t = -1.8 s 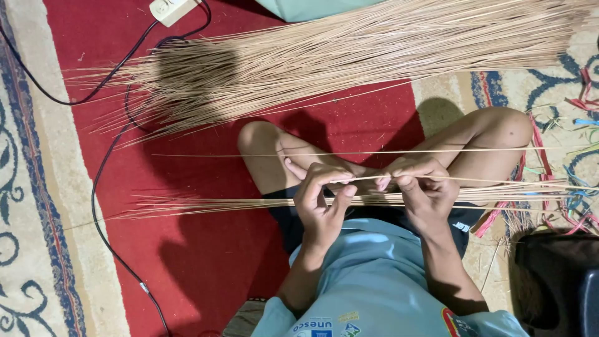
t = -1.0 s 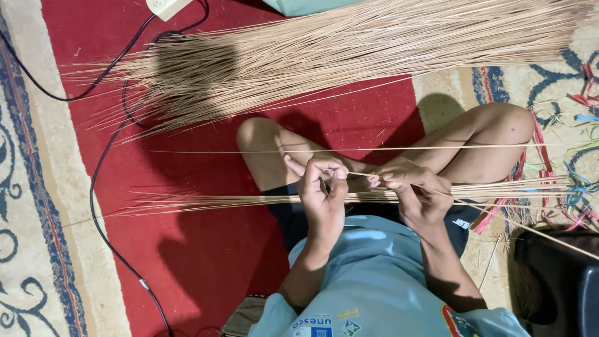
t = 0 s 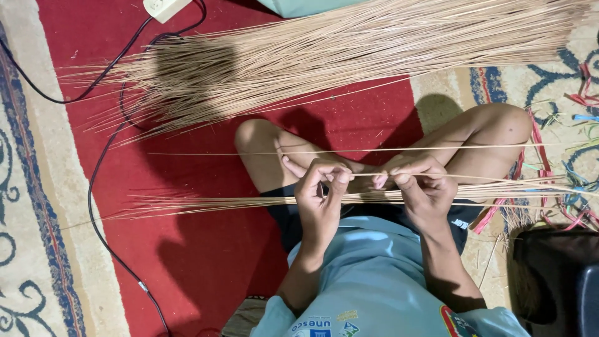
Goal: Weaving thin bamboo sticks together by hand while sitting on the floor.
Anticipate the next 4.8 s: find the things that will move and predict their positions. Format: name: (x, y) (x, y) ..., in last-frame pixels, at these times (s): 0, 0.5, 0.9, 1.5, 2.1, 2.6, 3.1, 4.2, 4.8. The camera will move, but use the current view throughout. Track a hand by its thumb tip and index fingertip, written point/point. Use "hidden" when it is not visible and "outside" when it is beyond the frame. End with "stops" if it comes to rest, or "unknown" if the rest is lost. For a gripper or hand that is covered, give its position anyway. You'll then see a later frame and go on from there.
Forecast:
thin bamboo stick: (463, 176) (463, 186) (462, 181) (466, 176) (469, 175) (464, 191) (463, 191) (462, 207) (460, 188)
left hand: (348, 169)/(349, 176) (352, 172)/(352, 184) (356, 172)/(355, 181) (363, 177)/(362, 184) (365, 179)/(364, 187) (350, 174)/(351, 186) (368, 176)/(368, 174) (349, 171)/(354, 181) (358, 175)/(354, 172)
right hand: (387, 173)/(388, 174) (359, 184)/(366, 175) (360, 177)/(364, 173) (381, 171)/(375, 182) (384, 172)/(375, 185) (383, 184)/(379, 175) (383, 181)/(382, 180) (368, 185)/(366, 183) (383, 179)/(381, 176)

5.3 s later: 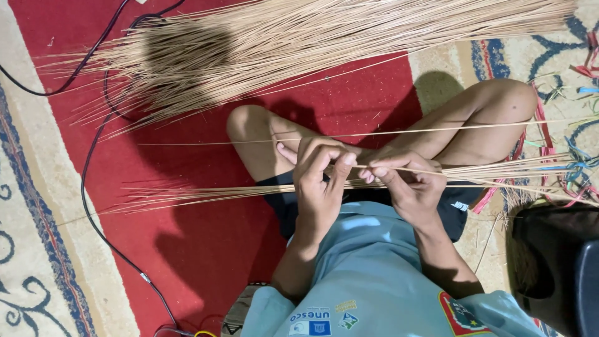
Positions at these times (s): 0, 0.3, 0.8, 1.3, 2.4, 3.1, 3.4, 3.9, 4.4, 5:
thin bamboo stick: (463, 178) (464, 169) (464, 175) (466, 165) (465, 163) (465, 153) (462, 156) (464, 166) (463, 162) (459, 178)
left hand: (350, 151)/(352, 163) (360, 159)/(361, 155) (359, 156)/(356, 167) (361, 164)/(365, 165) (363, 160)/(350, 168) (355, 150)/(358, 153) (359, 155)/(361, 157) (338, 137)/(343, 138) (341, 150)/(317, 120) (328, 130)/(334, 144)
right hand: (370, 167)/(371, 163) (381, 162)/(382, 160) (379, 168)/(379, 166) (382, 163)/(379, 161) (371, 162)/(371, 161) (380, 157)/(377, 154) (379, 160)/(376, 156) (382, 163)/(383, 161) (386, 156)/(387, 153) (369, 165)/(370, 163)

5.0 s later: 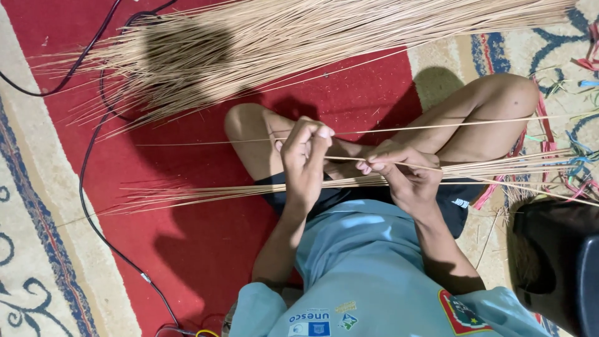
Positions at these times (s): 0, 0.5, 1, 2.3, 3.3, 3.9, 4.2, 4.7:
thin bamboo stick: (459, 174) (461, 160) (462, 176) (465, 167) (460, 172) (464, 169) stops
left hand: (325, 127)/(332, 142) (357, 155)/(346, 133) (336, 136)/(337, 142) (352, 152)/(351, 147) (349, 144)/(344, 154) (352, 149)/(352, 153) (346, 142)/(350, 157) (335, 145)/(347, 149)
right hand: (367, 162)/(369, 160) (387, 151)/(391, 149) (368, 159)/(369, 158) (381, 153)/(381, 152) (374, 160)/(374, 159) (376, 156)/(377, 155) stops

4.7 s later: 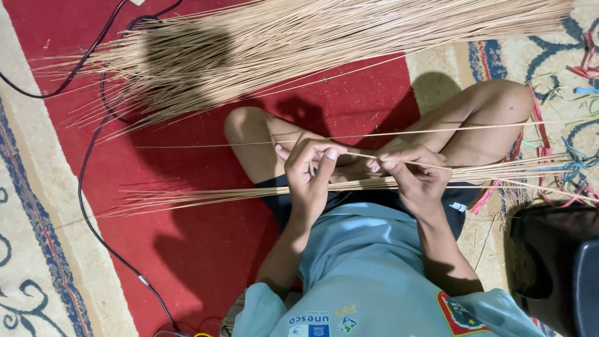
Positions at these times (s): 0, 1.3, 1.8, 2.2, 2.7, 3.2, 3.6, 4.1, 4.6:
left hand: (334, 147)/(345, 152) (344, 150)/(341, 137) (341, 144)/(348, 161) (357, 157)/(356, 152) (354, 156)/(355, 155) (351, 155)/(351, 150) (350, 150)/(356, 149) (325, 140)/(332, 147) (360, 149)/(358, 153)

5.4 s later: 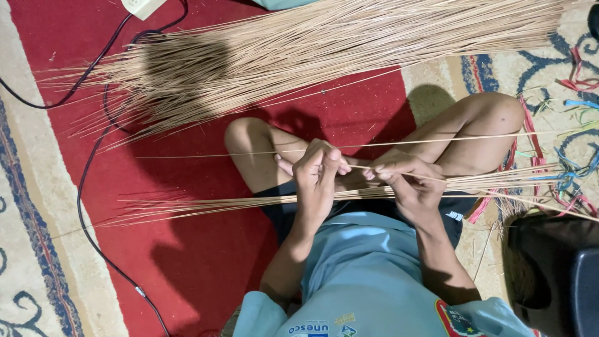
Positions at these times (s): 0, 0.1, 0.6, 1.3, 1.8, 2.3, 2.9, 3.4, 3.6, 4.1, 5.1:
left hand: (337, 149)/(343, 169) (353, 158)/(354, 167) (358, 164)/(357, 154) (356, 158)/(355, 155) (348, 154)/(349, 168) (354, 159)/(361, 159) (354, 163)/(357, 161) (351, 159)/(355, 160) (353, 162)/(355, 164) (345, 167)/(347, 170) (357, 174)/(350, 154)
right hand: (369, 167)/(370, 169) (377, 164)/(378, 165) (379, 162)/(378, 164) (380, 162)/(380, 162) (379, 165)/(380, 168) (384, 161)/(385, 162) (382, 163)/(384, 162) (378, 161)/(378, 162) (381, 162)/(382, 163) (377, 171)/(378, 172) (371, 171)/(372, 171)

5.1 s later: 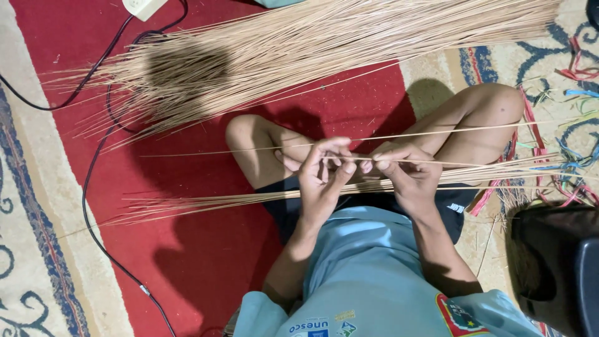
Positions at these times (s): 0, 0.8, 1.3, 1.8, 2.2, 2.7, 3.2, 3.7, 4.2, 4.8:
thin bamboo stick: (459, 164) (445, 160) (438, 159) (430, 155) (430, 152) (425, 156) (411, 150) (398, 151) (385, 154) (372, 153)
left hand: (356, 162)/(349, 142) (340, 153)/(348, 157) (349, 155)/(353, 155) (346, 154)/(352, 158) (362, 167)/(363, 154) (341, 158)/(349, 158) (339, 150)/(344, 153) (347, 149)/(350, 150) (358, 156)/(361, 154) (335, 147)/(351, 154)
right hand: (370, 159)/(371, 159) (366, 160)/(361, 156) (366, 157)/(360, 156) (364, 163)/(360, 159) (372, 154)/(368, 152) (377, 158)/(367, 158) (397, 148)/(385, 147) (370, 162)/(365, 168) (371, 155)/(365, 158) (379, 156)/(377, 155)

